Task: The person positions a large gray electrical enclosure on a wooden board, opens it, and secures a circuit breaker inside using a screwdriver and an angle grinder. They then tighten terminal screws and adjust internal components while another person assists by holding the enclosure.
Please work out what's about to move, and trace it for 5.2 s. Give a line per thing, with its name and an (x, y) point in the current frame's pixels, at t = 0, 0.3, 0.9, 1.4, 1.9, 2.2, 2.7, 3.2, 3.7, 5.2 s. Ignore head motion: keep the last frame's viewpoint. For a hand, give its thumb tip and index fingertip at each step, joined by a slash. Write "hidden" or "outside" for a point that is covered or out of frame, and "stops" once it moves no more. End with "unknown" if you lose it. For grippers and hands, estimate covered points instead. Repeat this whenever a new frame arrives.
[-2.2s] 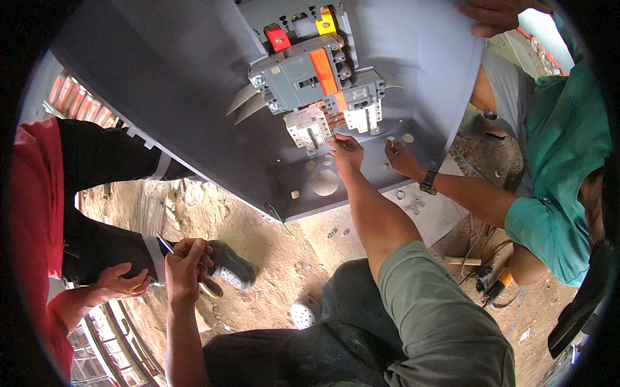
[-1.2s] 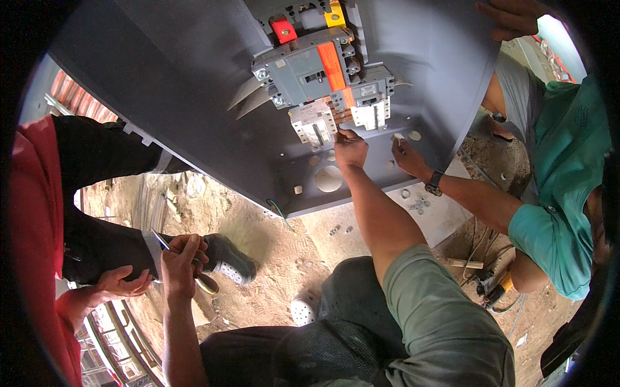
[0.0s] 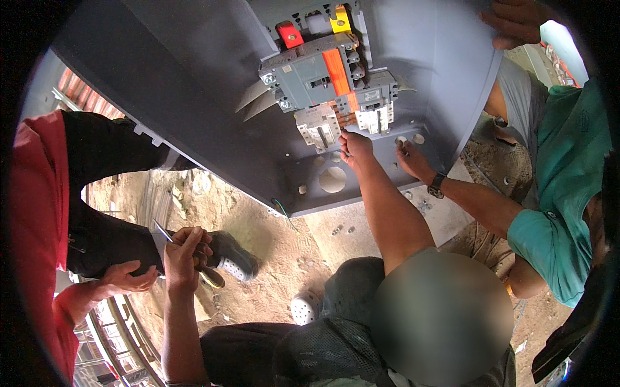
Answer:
yellow and black screwdriver: (193, 258) (194, 258) (193, 256) (195, 254) (199, 252) (273, 252) (343, 217) (389, 231) (421, 254) (394, 204)
small metal screw: (342, 130) (344, 129) (346, 129) (348, 129) (348, 130) (329, 182) (387, 196) (363, 173) (325, 139) (360, 154)
left hand: (196, 228)/(202, 235) (197, 228)/(202, 236) (196, 226)/(201, 232) (200, 225)/(206, 232) (209, 225)/(215, 231) (292, 225)/(297, 216) (384, 201)/(384, 195) (349, 158)/(363, 146) (309, 145)/(327, 134) (354, 155)/(359, 152)
right hand: (342, 130)/(342, 134) (342, 131)/(340, 133) (345, 129)/(341, 136) (346, 127)/(341, 133) (348, 129)/(344, 135) (336, 176)/(331, 187) (392, 188)/(383, 208) (400, 253)/(398, 230) (438, 272)/(423, 243) (403, 213)/(393, 210)

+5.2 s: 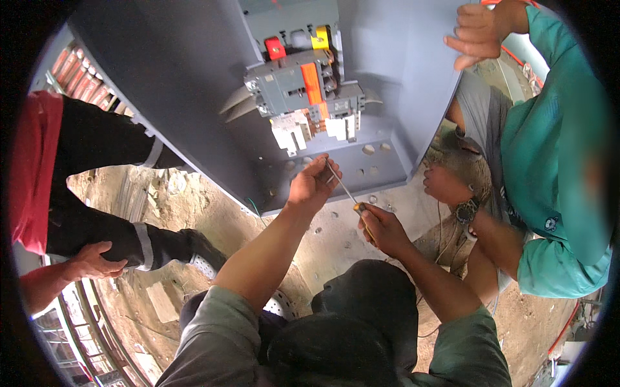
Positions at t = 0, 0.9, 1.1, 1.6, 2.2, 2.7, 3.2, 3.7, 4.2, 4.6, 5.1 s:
yellow and black screwdriver: (356, 205) (329, 178) (330, 178) (328, 176) (329, 175) (325, 177) (324, 174) stops
left hand: (320, 160)/(325, 158) (307, 142)/(312, 140) (305, 142)/(313, 138) (305, 144)/(310, 140) (302, 140)/(311, 136) (303, 143)/(312, 140) (304, 142)/(309, 136) (301, 138)/(312, 138) (309, 142)/(309, 137) (309, 143)/(314, 142) (312, 147)/(317, 147)
right hand: (365, 213)/(355, 211) (334, 183)/(329, 186) (335, 183)/(330, 188) (333, 181)/(328, 186) (332, 180)/(328, 185) (330, 178)/(324, 186) (325, 177)/(322, 187) (321, 177)/(317, 185) (315, 178)/(312, 182) (315, 177)/(315, 186) (320, 179)/(320, 184)

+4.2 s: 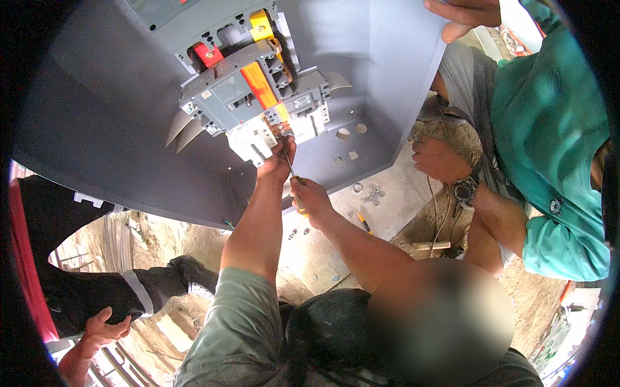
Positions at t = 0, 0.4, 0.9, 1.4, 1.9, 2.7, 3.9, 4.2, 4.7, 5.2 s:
yellow and black screwdriver: (294, 177) (294, 176) (298, 176) (300, 176) (296, 170) (299, 169) (299, 167) (300, 165) (298, 172) (291, 170)
left hand: (279, 139)/(278, 132) (279, 139)/(284, 137) (284, 143)/(289, 142) (288, 149)/(297, 148) (289, 158)/(293, 164) (239, 214)/(241, 214) (251, 203)/(253, 204) (248, 204)/(251, 205) (259, 208)/(259, 207) (282, 237)/(279, 232)
right hand: (293, 178)/(291, 183) (292, 177)/(295, 185) (299, 178)/(300, 183) (301, 173)/(297, 183) (296, 172)/(295, 180) (298, 167)/(295, 171) (300, 166)/(300, 173) (299, 163)/(294, 170) (301, 168)/(298, 174) (302, 164)/(291, 174)

